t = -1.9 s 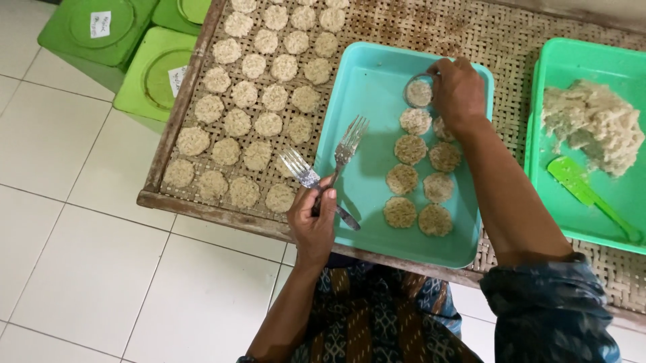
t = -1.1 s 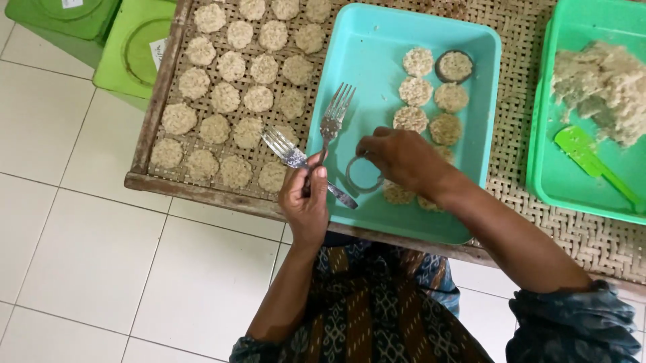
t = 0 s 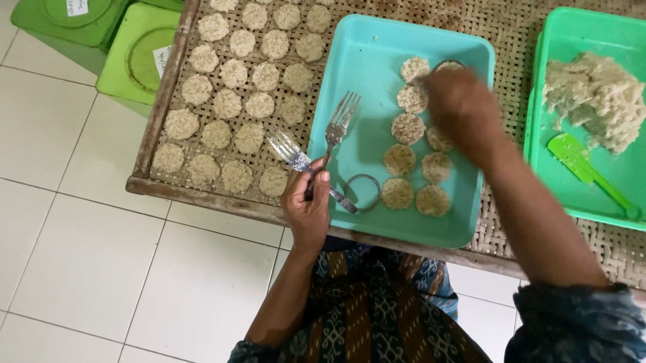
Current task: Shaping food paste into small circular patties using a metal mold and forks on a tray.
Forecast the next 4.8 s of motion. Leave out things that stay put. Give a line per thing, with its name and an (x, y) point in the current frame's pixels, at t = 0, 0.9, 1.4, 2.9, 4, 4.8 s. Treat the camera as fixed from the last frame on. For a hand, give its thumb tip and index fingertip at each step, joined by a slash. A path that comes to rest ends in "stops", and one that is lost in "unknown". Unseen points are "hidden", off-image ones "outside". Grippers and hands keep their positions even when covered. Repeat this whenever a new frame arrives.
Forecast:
metal fork: (332, 144) (332, 147) (335, 150) (314, 149) (326, 162) (322, 162)
metal fork: (308, 169) (307, 169) (310, 172) (293, 178) (304, 186) (301, 187)
metal ring mold: (449, 71) (444, 76) (446, 78) (362, 150) (369, 161) (369, 161)
left hand: (325, 173)/(326, 162) (324, 174)/(326, 164) (326, 176)/(327, 167) (308, 181)/(310, 173) (323, 191)/(321, 176) (320, 193)/(319, 181)
right hand: (432, 88)/(427, 91) (460, 66)/(465, 62) (456, 69)/(467, 59) (371, 134)/(366, 129) (497, 146)/(496, 133) (594, 196)/(596, 195)

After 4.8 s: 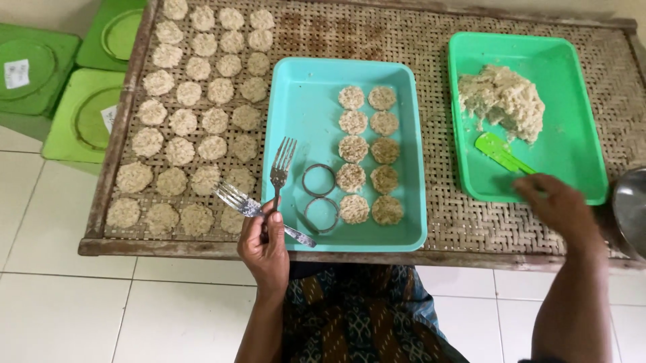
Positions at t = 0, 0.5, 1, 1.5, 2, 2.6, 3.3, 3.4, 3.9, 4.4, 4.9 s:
metal fork: (278, 187) (285, 186) (286, 184) (282, 190) (286, 192) (286, 192) (290, 191) (294, 194) (307, 227) (309, 231) (309, 235)
metal fork: (260, 213) (268, 212) (268, 211) (263, 218) (265, 219) (265, 220) (263, 216) (271, 218) (289, 227) (295, 228) (295, 231)
green plastic spatula: (510, 161) (510, 161) (510, 161) (495, 213) (505, 180) (491, 167) (497, 175) (488, 181) (341, 205) (334, 204) (337, 201)
green plastic tray of paste: (526, 118) (521, 149) (509, 169) (505, 172) stops
left hand: (280, 216)/(277, 205) (286, 214)/(284, 203) (287, 213)/(285, 202) (284, 221)/(282, 210) (286, 220)/(284, 211) (285, 224)/(283, 212) (286, 224)/(281, 208) (286, 227)/(280, 210) (294, 253)/(295, 241) (295, 255)/(297, 239) (293, 258)/(295, 248)
right hand: (518, 183)/(522, 183) (467, 232)/(467, 224) (455, 266)/(457, 245) (518, 241)/(524, 225) (527, 221)/(539, 215) (526, 197)/(515, 176) (533, 212)/(522, 194) (528, 218)/(515, 198) (399, 234)/(383, 212) (395, 234)/(380, 214) (395, 229)/(380, 209)

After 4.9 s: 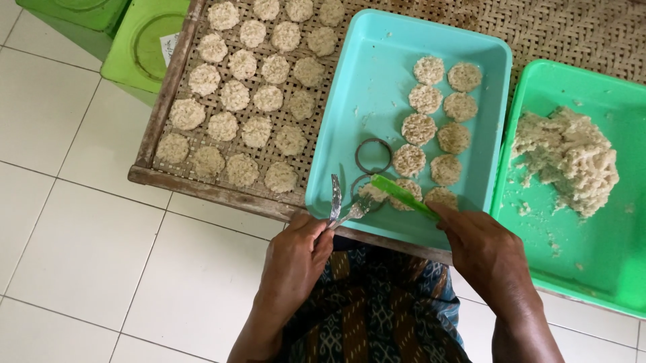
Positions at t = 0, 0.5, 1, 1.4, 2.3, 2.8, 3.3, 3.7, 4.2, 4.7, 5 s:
metal fork: (348, 215) (352, 212) (353, 209) (356, 209) (350, 208) (367, 216) (375, 204) (375, 195) (374, 182) (371, 179) (362, 175)
metal fork: (334, 207) (333, 207) (333, 205) (332, 205) (328, 204) (348, 217) (366, 212) (368, 202) (369, 187) (363, 188) (345, 185)
green plastic spatula: (406, 198) (392, 192) (564, 176) (554, 152) (547, 160) (539, 161) (537, 161) (530, 161) (526, 175) (532, 175) (553, 175)
turquoise plastic tray: (409, 132) (409, 132) (409, 132) (409, 132) (409, 132) (406, 134) (407, 127) (405, 115) (407, 102) (405, 93) (405, 93)
left hand: (328, 235)/(331, 224) (329, 233)/(333, 223) (333, 231)/(334, 221) (335, 233)/(337, 221) (331, 230)/(333, 217) (349, 237)/(352, 227) (349, 234)/(353, 216) (357, 223)/(353, 209) (359, 208)/(358, 194) (356, 207)/(356, 192) (344, 203)/(342, 195)
right hand: (445, 228)/(434, 202) (428, 223)/(417, 196) (582, 226)/(589, 198) (577, 187)/(573, 163) (569, 189)/(562, 166) (557, 196)/(555, 168) (544, 198)/(551, 169) (539, 199)/(547, 170) (534, 215)/(541, 187) (548, 211)/(544, 188) (563, 215)/(566, 190)

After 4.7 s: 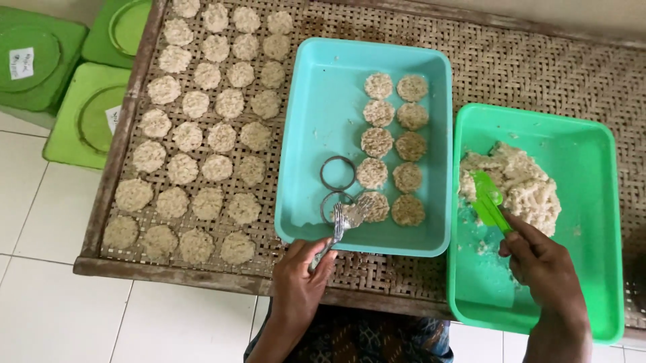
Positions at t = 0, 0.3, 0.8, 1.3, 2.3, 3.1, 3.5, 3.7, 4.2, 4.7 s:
metal fork: (343, 224) (333, 222) (322, 185) (319, 177) (313, 172) (356, 189) (355, 202) (356, 201) (364, 205) (371, 209)
metal fork: (336, 233) (317, 233) (301, 195) (307, 175) (291, 190) (338, 198) (550, 203) (546, 230) (497, 237) (477, 224)
green plastic spatula: (493, 205) (510, 204) (394, 171) (360, 165) (505, 180) (506, 212) stops
left hand: (331, 253)/(329, 238) (318, 251)/(316, 243) (305, 208)/(304, 198) (305, 193)/(302, 190) (300, 199)/(298, 188) (350, 217)/(347, 190) (348, 223)/(349, 205) (345, 224)/(345, 206) (354, 227)/(354, 208) (360, 230)/(361, 211)
right hand: (513, 238)/(506, 216) (527, 241)/(525, 217) (418, 207)/(406, 180) (389, 192)/(371, 168) (511, 219)/(521, 197) (392, 229)/(384, 220) (581, 263)/(586, 245) (601, 273)/(601, 259) (504, 257)/(510, 250) (467, 254)/(469, 243)

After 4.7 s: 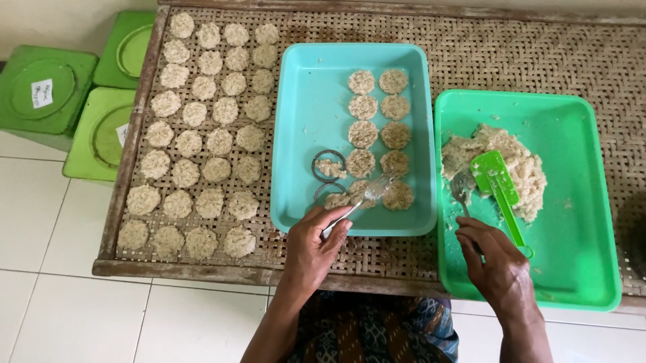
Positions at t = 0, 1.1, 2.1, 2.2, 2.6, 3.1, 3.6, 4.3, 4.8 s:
metal fork: (359, 203) (313, 195) (310, 218) (310, 218) (311, 218) (306, 218) (301, 220) (299, 222) (307, 220)
metal fork: (466, 210) (472, 192) (349, 203) (354, 203) (360, 201) (380, 201) (373, 206) (344, 208) (363, 200)
left hand: (351, 224)/(350, 206) (305, 217)/(303, 201) (296, 235)/(298, 226) (296, 235)/(298, 226) (298, 237)/(299, 227) (293, 238)/(293, 228) (289, 238)/(290, 229) (286, 239)/(287, 232) (295, 237)/(296, 231)
right hand: (460, 241)/(461, 229) (503, 228)/(498, 221) (386, 219)/(375, 218) (392, 219)/(381, 216) (399, 219)/(391, 211) (426, 207)/(418, 202) (403, 213)/(393, 208) (369, 222)/(363, 215) (399, 213)/(392, 211)

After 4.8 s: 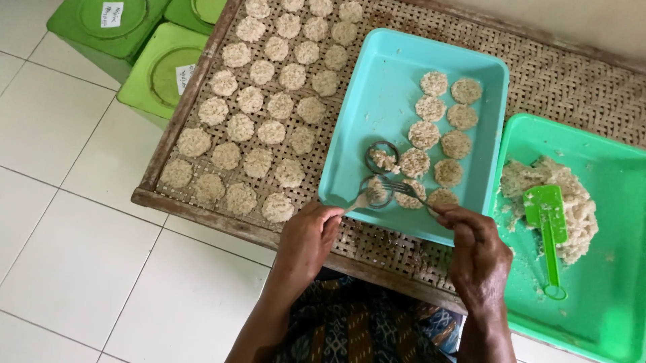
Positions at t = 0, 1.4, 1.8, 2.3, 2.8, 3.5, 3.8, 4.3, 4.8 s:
metal fork: (421, 200) (420, 203) (417, 204) (401, 201) (405, 202) (411, 193) (414, 190) (404, 188) (419, 196)
left hand: (336, 219)/(338, 214) (330, 219)/(333, 213) (328, 221)/(331, 215) (326, 223)/(329, 217) (323, 222)/(327, 215) (327, 221)/(332, 213) (335, 212)/(339, 203) (335, 211)/(339, 205) (342, 215)/(345, 210)
right hand: (456, 222)/(450, 218) (457, 218)/(448, 214) (452, 219)/(446, 216) (435, 219)/(432, 214) (442, 217)/(436, 214) (445, 199)/(431, 198) (450, 201)/(436, 198) (437, 203)/(422, 203) (455, 212)/(448, 208)

